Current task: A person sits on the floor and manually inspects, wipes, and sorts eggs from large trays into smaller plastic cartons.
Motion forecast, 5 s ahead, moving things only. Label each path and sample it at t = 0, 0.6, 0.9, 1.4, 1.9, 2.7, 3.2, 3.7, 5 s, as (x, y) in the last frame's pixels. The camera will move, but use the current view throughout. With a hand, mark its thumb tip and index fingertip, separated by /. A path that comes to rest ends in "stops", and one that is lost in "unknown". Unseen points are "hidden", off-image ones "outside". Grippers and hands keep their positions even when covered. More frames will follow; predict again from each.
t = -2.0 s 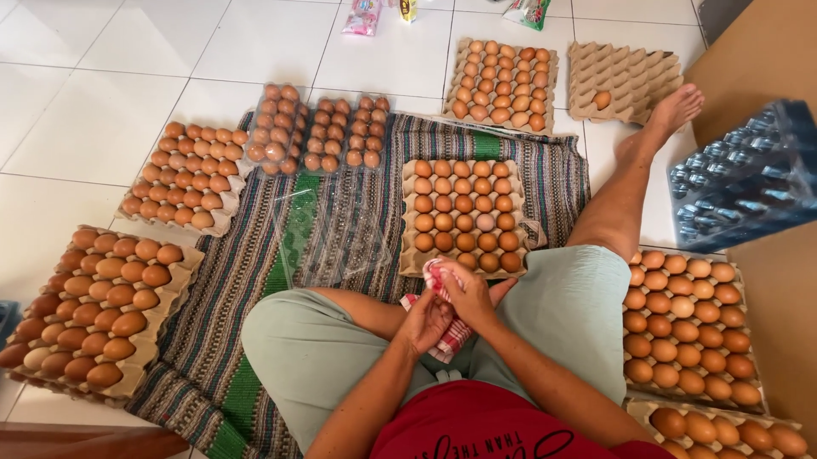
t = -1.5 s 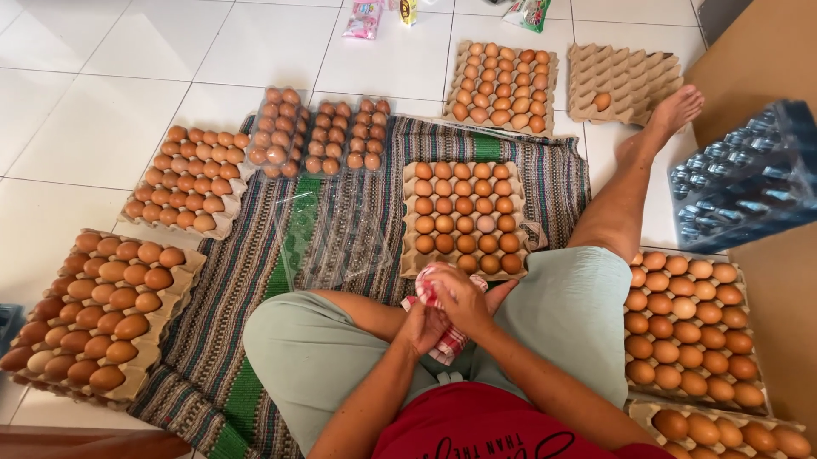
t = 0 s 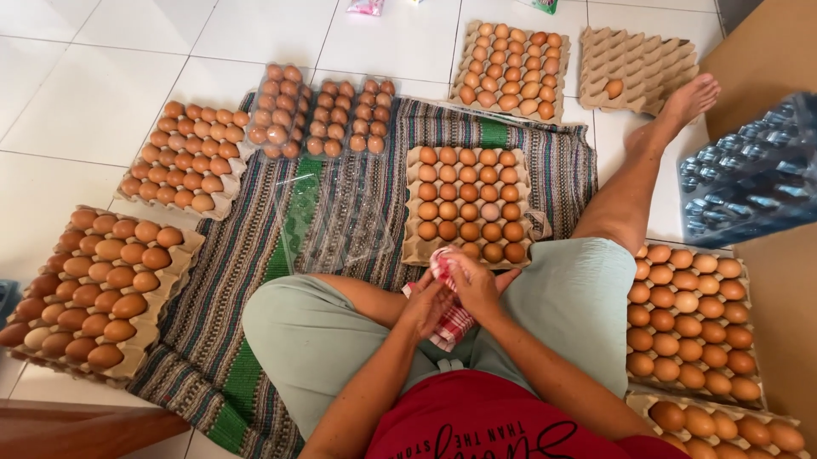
red and white checkered cloth: (447, 306) (450, 306) (449, 304) (446, 308) (444, 306) (440, 305) (448, 310) (441, 307) (423, 299)
left hand: (446, 277)/(444, 267) (445, 275)/(447, 268) (446, 274)/(446, 267) (450, 272)/(448, 264) (450, 275)/(447, 268) (442, 272)/(439, 265) (450, 274)/(452, 266) (448, 271)/(450, 258) (404, 252)/(403, 250)
right hand: (451, 263)/(440, 254) (459, 263)/(450, 253) (451, 260)/(441, 252) (441, 264)/(434, 262) (441, 272)/(430, 267) (434, 274)/(420, 265) (461, 264)/(448, 255) (446, 271)/(436, 259) (402, 253)/(389, 244)

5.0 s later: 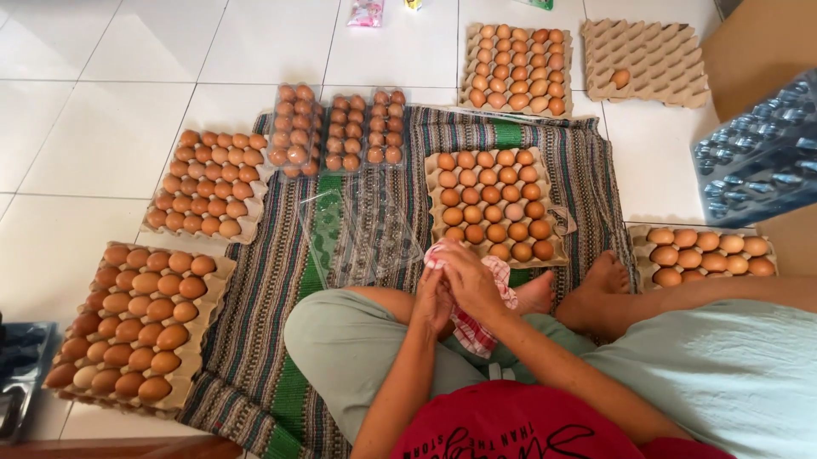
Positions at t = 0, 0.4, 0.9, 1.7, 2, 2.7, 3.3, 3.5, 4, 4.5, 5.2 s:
red and white checkered cloth: (472, 306) (473, 304) (472, 302) (475, 286) (470, 300) (470, 288) (478, 298) (476, 306) (478, 310) (478, 299) (480, 309)
brown egg: hidden hidden (441, 262) (440, 259) (440, 258) (446, 266) (452, 272) stops
left hand: (441, 261)/(439, 259) (429, 263)/(432, 268) (436, 265)/(435, 262) (431, 268)/(425, 261) (437, 261)/(437, 250) (440, 275)/(434, 262) (451, 278)/(444, 262) (454, 274)/(448, 264) (438, 265)/(446, 266) stops
right hand: (446, 263)/(433, 255) (437, 253)/(425, 249) (446, 244)/(437, 240) (425, 263)/(415, 263) (440, 238)/(432, 234) (439, 268)/(429, 264) (446, 270)/(434, 268) (461, 255)/(456, 249) (451, 257)/(442, 252) (445, 265)/(435, 262) (457, 256)/(448, 252)

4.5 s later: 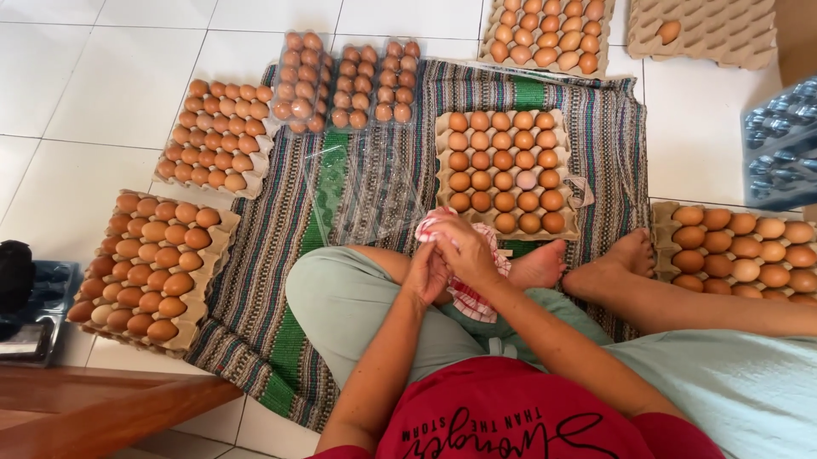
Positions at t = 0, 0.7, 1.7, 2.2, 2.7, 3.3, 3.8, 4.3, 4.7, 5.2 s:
red and white checkered cloth: (470, 270) (472, 281) (473, 261) (474, 260) (473, 267) (472, 267) (470, 280) (469, 279) (470, 258) (469, 251)
right hand: (437, 233)/(428, 230) (452, 225)/(443, 219) (434, 245)/(424, 241) (433, 245)/(423, 243) (439, 239)/(428, 237) (434, 240)/(424, 237) (445, 219)/(436, 215) (444, 217)/(435, 212) (431, 234)/(420, 229) (420, 239)/(412, 236)

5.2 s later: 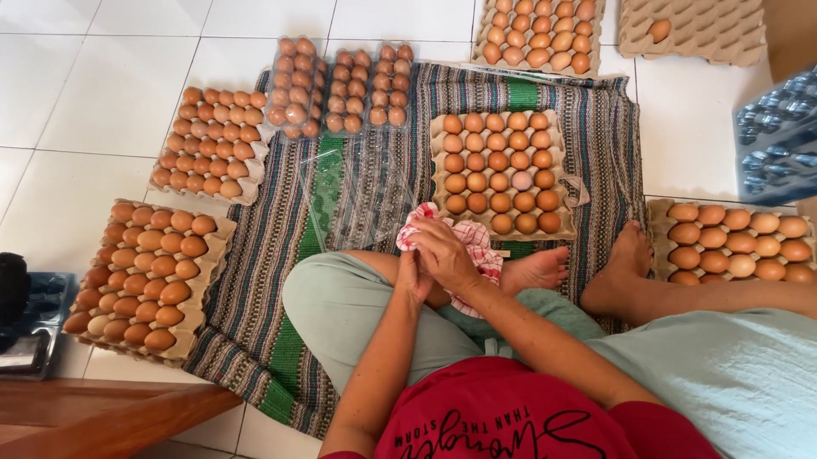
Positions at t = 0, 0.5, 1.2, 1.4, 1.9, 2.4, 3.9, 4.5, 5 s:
red and white checkered cloth: (465, 252) (464, 252) (464, 255) (467, 280) (466, 271) (462, 254) (466, 278) stops
right hand: (415, 242)/(407, 239) (417, 244)/(408, 241) (421, 239)/(411, 237) (440, 220)/(429, 215) (427, 227)/(417, 226) (419, 239)/(409, 238) (435, 222)/(425, 217) stops

